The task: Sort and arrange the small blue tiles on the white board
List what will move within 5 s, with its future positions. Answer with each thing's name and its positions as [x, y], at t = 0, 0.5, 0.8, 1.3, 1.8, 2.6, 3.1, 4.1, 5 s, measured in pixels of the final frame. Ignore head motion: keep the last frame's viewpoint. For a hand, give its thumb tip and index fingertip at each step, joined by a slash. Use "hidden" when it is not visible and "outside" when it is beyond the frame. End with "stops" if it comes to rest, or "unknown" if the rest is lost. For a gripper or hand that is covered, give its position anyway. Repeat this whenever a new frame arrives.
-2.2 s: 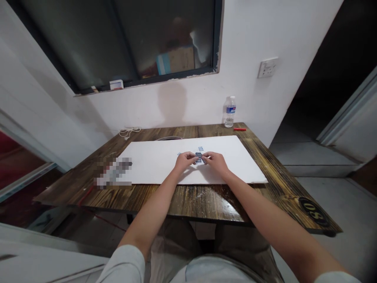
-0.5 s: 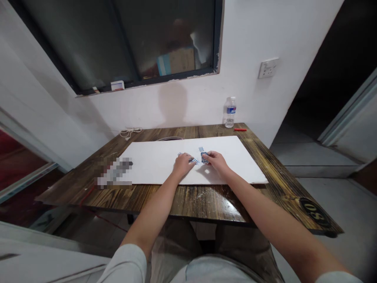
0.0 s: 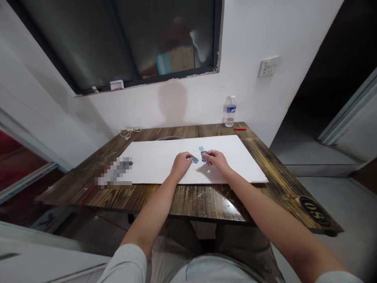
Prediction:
small blue tile: hidden [191, 161] hidden hidden hidden [193, 162] [191, 162] [191, 152] hidden
left hand: [192, 158]/[194, 158] [192, 153]/[192, 152] [203, 162]/[202, 161] [200, 156]/[196, 154] [197, 155]/[195, 153] [194, 163]/[194, 162] [194, 165]/[192, 161] [190, 152]/[190, 154] [201, 159]/[196, 163]

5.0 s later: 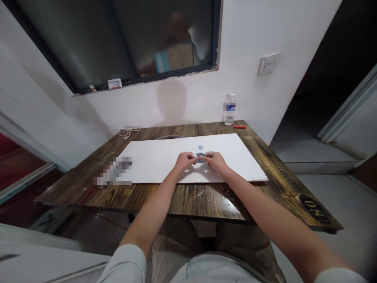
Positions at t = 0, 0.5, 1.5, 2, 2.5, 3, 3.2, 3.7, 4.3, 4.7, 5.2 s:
left hand: [200, 158]/[196, 162] [182, 154]/[183, 150] [193, 163]/[196, 166] [193, 164]/[196, 165] [194, 161]/[197, 158] [195, 165]/[197, 162] [194, 163]/[197, 162] [195, 156]/[196, 152] [198, 155]/[195, 152] [200, 156]/[196, 153] [200, 156]/[198, 156]

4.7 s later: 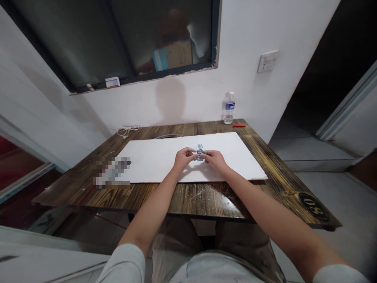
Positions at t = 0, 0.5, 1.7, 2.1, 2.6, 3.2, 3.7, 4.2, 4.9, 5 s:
stack of small blue tiles: [200, 155] [199, 152] [194, 150] [199, 152] [192, 149] [193, 149] [197, 151] [199, 151] [194, 150] [194, 150]
right hand: [200, 154]/[200, 156] [201, 153]/[200, 153] [203, 155]/[202, 154] [200, 153]/[203, 154] [201, 161]/[200, 158] [206, 159]/[200, 156] [201, 153]/[203, 153] [200, 153]/[204, 156] [211, 163]/[212, 163] [212, 163]/[212, 163]

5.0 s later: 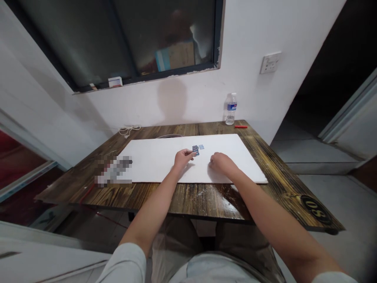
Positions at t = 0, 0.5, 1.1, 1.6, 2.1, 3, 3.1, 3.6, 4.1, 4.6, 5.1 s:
stack of small blue tiles: [196, 150] [197, 151] [197, 151] [196, 150] [196, 150] [197, 150] [199, 151] [201, 152] [205, 151] stops
small blue tile: hidden hidden hidden hidden [210, 161] [201, 153] [202, 154] hidden hidden hidden hidden
left hand: [198, 153]/[194, 154] [199, 154]/[195, 155] [199, 154]/[195, 155] [199, 153]/[195, 154] [199, 153]/[194, 154] [199, 154]/[195, 155] [200, 155]/[196, 156] [202, 159]/[198, 160] unknown
right hand: [213, 163]/[213, 164] [214, 163]/[213, 163] [213, 163]/[211, 163] [214, 164]/[210, 161] [213, 162]/[207, 158] [203, 155]/[205, 157] [202, 154]/[205, 156] [201, 156]/[203, 156] [204, 151]/[207, 153] stops

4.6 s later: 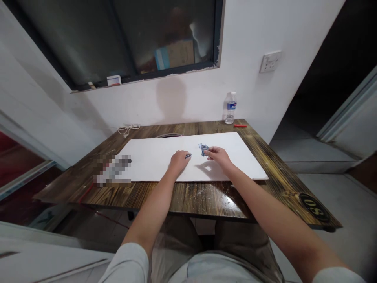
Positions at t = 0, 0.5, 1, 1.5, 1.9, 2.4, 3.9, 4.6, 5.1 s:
stack of small blue tiles: [204, 150] [205, 150] [205, 151] [203, 151] [204, 151] [204, 152] [204, 151] [202, 156] [199, 156]
small blue tile: [188, 156] [190, 154] [197, 146] [201, 150] hidden hidden hidden hidden hidden
small blue tile: hidden hidden hidden hidden hidden [191, 157] [193, 158] [198, 159] [196, 159]
left hand: [190, 158]/[191, 156] [189, 154]/[188, 155] [197, 152]/[196, 150] [201, 155]/[200, 154] [200, 155]/[200, 155] [193, 159]/[191, 158] [194, 151]/[194, 155] [200, 154]/[198, 158] [201, 153]/[199, 156]
right hand: [203, 151]/[206, 153] [203, 151]/[206, 153] [203, 152]/[206, 155] [202, 152]/[206, 154] [202, 153]/[206, 154] [203, 152]/[207, 153] [203, 152]/[206, 154] [202, 157]/[206, 160] [198, 157]/[201, 158]

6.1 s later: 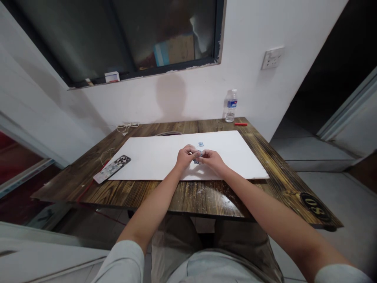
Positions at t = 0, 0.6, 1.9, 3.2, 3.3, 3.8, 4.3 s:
stack of small blue tiles: [199, 156] [204, 150] [201, 153] [203, 152] [203, 152] [200, 155] [200, 155]
small blue tile: hidden [188, 160] [197, 153] hidden hidden hidden hidden
small blue tile: hidden hidden hidden [186, 160] [187, 158] [196, 158] hidden
left hand: [201, 153]/[197, 154] [190, 151]/[191, 151] [196, 151]/[196, 149] [188, 157]/[188, 154] [190, 154]/[190, 152] [199, 153]/[196, 151] [199, 151]/[196, 151]
right hand: [196, 158]/[201, 159] [202, 151]/[207, 153] [200, 154]/[203, 155] [201, 152]/[205, 154] [201, 152]/[205, 154] [198, 156]/[202, 157] [198, 157]/[202, 158]

